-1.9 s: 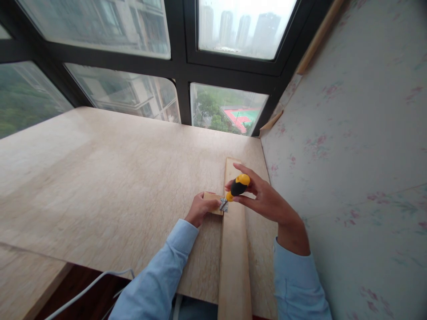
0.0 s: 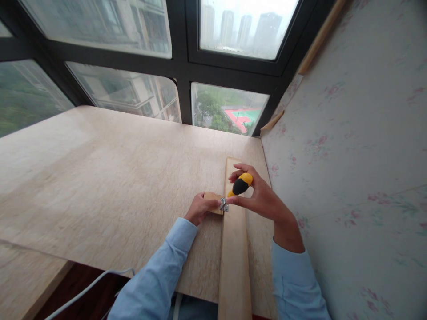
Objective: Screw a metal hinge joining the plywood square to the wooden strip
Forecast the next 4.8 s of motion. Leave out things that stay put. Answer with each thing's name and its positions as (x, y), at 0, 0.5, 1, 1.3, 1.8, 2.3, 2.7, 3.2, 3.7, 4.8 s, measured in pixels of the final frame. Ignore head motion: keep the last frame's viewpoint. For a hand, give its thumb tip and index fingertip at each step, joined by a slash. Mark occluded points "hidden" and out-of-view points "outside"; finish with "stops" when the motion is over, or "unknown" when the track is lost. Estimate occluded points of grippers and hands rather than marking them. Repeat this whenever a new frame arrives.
yellow and black screwdriver: (237, 188) (237, 186) (240, 186) (238, 190) (240, 191) (241, 198) (245, 185) (241, 183) (234, 179) (239, 183)
right hand: (229, 199)/(234, 166) (226, 195)/(234, 160) (228, 194)/(237, 162) (235, 199)/(236, 162) (228, 199)/(239, 190) (236, 208)/(231, 186) (239, 193)/(243, 176) (234, 190)/(239, 175) (224, 184)/(235, 176) (235, 187)/(237, 165)

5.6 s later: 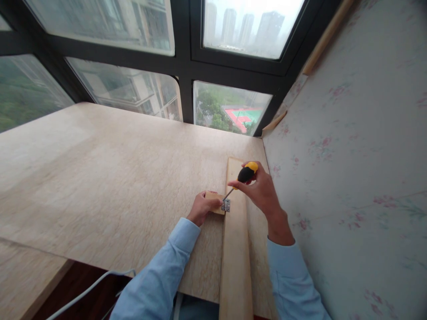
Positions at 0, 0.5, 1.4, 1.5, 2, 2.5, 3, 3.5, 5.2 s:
yellow and black screwdriver: (242, 179) (247, 181) (245, 185) (245, 183) (247, 187) (248, 184) (247, 184) (246, 184) (262, 203)
right hand: (230, 182)/(242, 169) (239, 184)/(249, 174) (242, 192)/(241, 175) (239, 191)/(244, 176) (245, 198)/(239, 174) (238, 195)/(244, 167) (238, 191)/(244, 174) (240, 191)/(246, 176) (257, 195)/(262, 192)

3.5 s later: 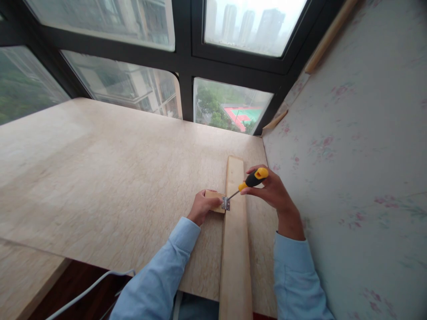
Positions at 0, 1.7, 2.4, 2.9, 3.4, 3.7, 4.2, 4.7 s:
yellow and black screwdriver: (248, 183) (262, 202) (267, 201) stops
small plywood square: (215, 201) (215, 202) (215, 201) (215, 201) (237, 200) (236, 205) (237, 204) (221, 206)
left hand: (223, 201)/(217, 193) (217, 198)/(215, 194) (215, 198)/(213, 192) (212, 198)/(208, 190) (243, 227)/(250, 217) (236, 236)/(245, 235) (213, 227)/(217, 226) (219, 215)/(215, 202)
right hand: (242, 190)/(247, 175) (257, 194)/(261, 191) (269, 208)/(267, 195) (241, 225)/(242, 213) (242, 223)/(244, 211) (243, 224)/(247, 210) (244, 225)/(247, 209) (223, 222)/(220, 203)

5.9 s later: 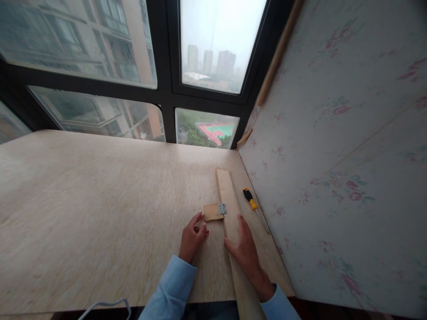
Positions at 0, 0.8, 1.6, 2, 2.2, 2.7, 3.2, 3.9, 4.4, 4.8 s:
small plywood square: (213, 212) (220, 206) stops
long wooden strip: (235, 240) (240, 231) stops
small metal hinge: (222, 209) (229, 204) stops
left hand: (206, 223)/(202, 213) (206, 225)/(206, 220) (173, 217)/(172, 227) stops
right hand: (230, 237)/(238, 215) (227, 235)/(229, 217) (178, 208)/(181, 221) (181, 216)/(183, 228) (179, 217)/(180, 228) stops

